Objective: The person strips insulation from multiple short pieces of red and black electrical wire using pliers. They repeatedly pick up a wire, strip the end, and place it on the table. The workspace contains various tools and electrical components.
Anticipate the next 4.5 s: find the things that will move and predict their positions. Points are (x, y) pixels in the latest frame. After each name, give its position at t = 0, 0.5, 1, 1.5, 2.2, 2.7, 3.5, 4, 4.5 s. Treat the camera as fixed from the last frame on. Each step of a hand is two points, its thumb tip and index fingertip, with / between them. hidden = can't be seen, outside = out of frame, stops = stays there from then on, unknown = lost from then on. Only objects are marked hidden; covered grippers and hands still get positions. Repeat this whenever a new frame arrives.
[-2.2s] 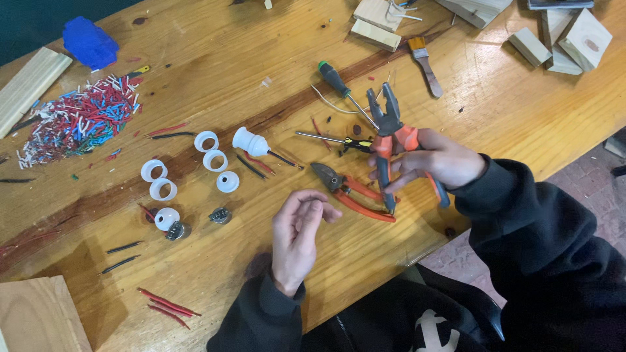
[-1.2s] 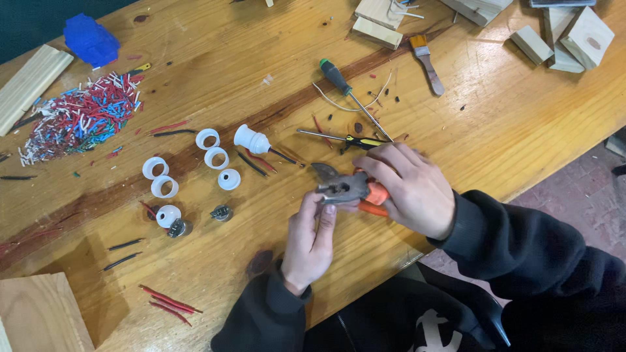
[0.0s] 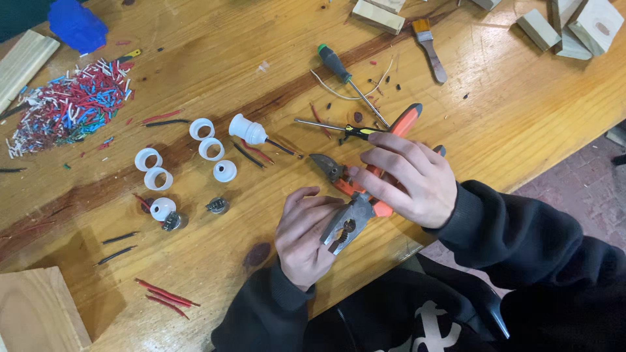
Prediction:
orange and gray combination pliers: (374, 192) (373, 193) (373, 196) (377, 196) (384, 200) (385, 160) (420, 120) (416, 115) (411, 121)
short black wire piece: hidden hidden hidden hidden hidden (349, 213) (335, 209) (328, 203) (329, 202)
left hand: (339, 223)/(349, 212) (342, 226)/(347, 212) (345, 232)/(351, 216) (345, 229)/(350, 217) (360, 239)/(366, 242) (350, 213)/(365, 207) (337, 199)/(342, 190) (325, 194)/(332, 180) (325, 192)/(335, 181)
right hand: (374, 174)/(350, 169) (371, 186)/(350, 167) (375, 181)/(351, 171) (366, 188)/(366, 166) (384, 200)/(370, 174) (374, 137)/(368, 133) (416, 139)/(405, 127) (409, 133)/(424, 95) (403, 135)/(418, 109)

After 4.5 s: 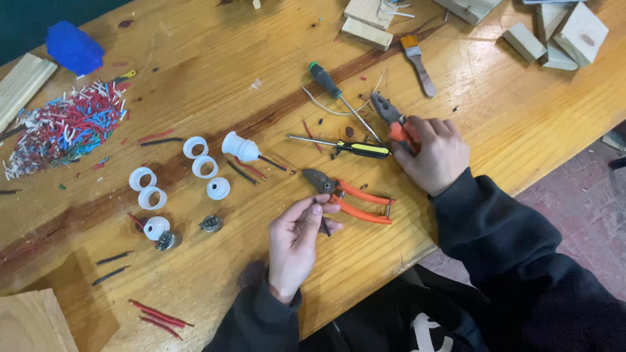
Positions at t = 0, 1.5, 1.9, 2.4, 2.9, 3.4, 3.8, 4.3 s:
orange-handled pruning shears: (345, 195) (345, 192) (342, 188) (350, 182) (367, 216) (360, 220) stops
short black wire piece: (322, 217) (316, 214) (312, 211) (308, 210) (308, 215) (307, 215) (304, 217) (301, 220)
left hand: (317, 207)/(327, 195) (317, 210)/(319, 202) (313, 204)/(319, 198) (310, 203)/(316, 196) (326, 213)/(312, 205) (325, 211)/(311, 208) (319, 204)/(317, 200) (317, 207)/(315, 200)
right hand: (395, 147)/(409, 122) (345, 213)/(355, 181) (359, 199)/(340, 178) (366, 193)/(335, 176) (366, 221)/(342, 190) (361, 229)/(344, 206) (361, 227)/(343, 206) (351, 228)/(338, 207)

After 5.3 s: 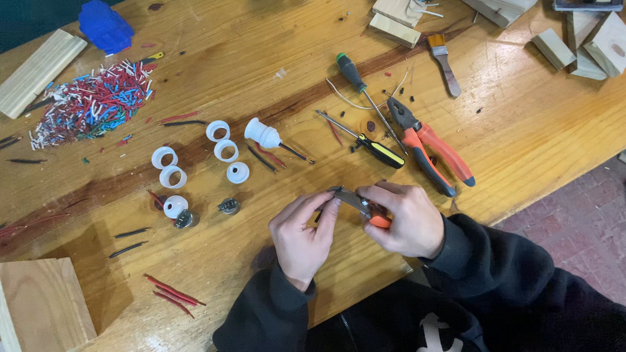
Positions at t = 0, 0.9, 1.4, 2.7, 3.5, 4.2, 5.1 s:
orange-handled pruning shears: (374, 213) (391, 213) (395, 218) (394, 214) (392, 216) (393, 214) (393, 199)
short black wire piece: (322, 209) hidden hidden hidden hidden hidden (340, 216)
left hand: (336, 196)/(334, 193) (348, 204)/(346, 202) (346, 213)/(353, 214) (351, 215)/(357, 214) (353, 216)/(345, 212) (350, 213)/(358, 218) (349, 211)/(346, 189)
right hand: (369, 220)/(359, 203) (377, 212)/(364, 195) (383, 220)/(368, 202) (382, 215)/(369, 199) (381, 216)/(367, 201) (383, 216)/(367, 199) (387, 201)/(371, 182)

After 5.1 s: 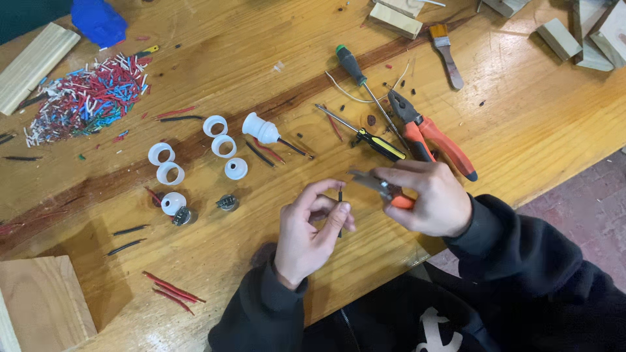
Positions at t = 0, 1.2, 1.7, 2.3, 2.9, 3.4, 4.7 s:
orange-handled pruning shears: (394, 194) (396, 194) (393, 196) (389, 197) (380, 204) (379, 206) (392, 208)
short black wire piece: (340, 211) (339, 207) (330, 193) (336, 188) (330, 196) (333, 196) hidden
left hand: (349, 206)/(346, 184) (339, 199)/(338, 190) (316, 190)/(313, 190) (337, 201)/(336, 189) (333, 193)/(332, 189) (334, 195)/(338, 195) (347, 203)/(351, 200)
right hand: (388, 196)/(371, 176) (386, 198)/(375, 180) (384, 199)/(374, 188) (381, 198)/(370, 189) (375, 210)/(360, 189) (377, 213)/(360, 193) (385, 209)/(367, 191)

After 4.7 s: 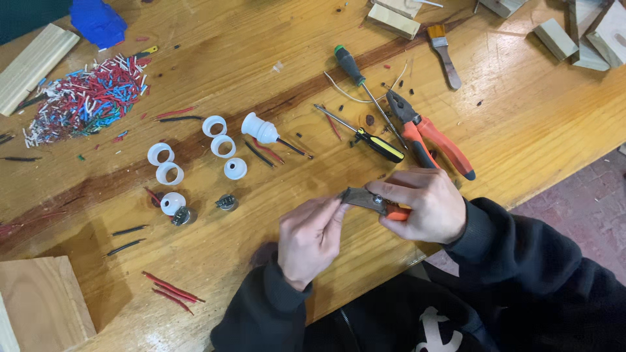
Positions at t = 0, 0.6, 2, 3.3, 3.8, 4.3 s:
left hand: (345, 202)/(349, 199) (354, 223)/(367, 221) (351, 211)/(357, 187) (347, 208)/(351, 193) stops

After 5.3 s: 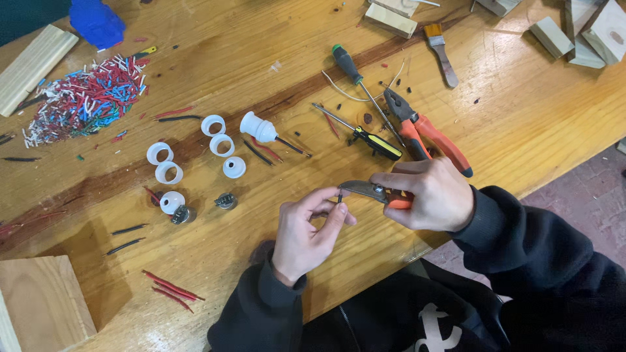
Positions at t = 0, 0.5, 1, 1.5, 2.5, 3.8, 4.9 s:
orange-handled pruning shears: (391, 197) (392, 196) (394, 195) (420, 170) (399, 155) (355, 183) (355, 183)
short black wire piece: (339, 200) (340, 201) (342, 202) (335, 199) (333, 190) (335, 206) (353, 204)
left hand: (345, 206)/(352, 194) (343, 206)/(350, 194) (347, 208)/(353, 194) (338, 198)/(343, 184) (334, 191)/(340, 179) (350, 203)/(349, 204) (347, 204)/(352, 201)
right hand: (392, 201)/(372, 181) (393, 198)/(369, 180) (394, 196)/(377, 184) (396, 175)/(389, 164) (389, 147)/(378, 141) (359, 204)/(347, 192) (365, 201)/(360, 200)

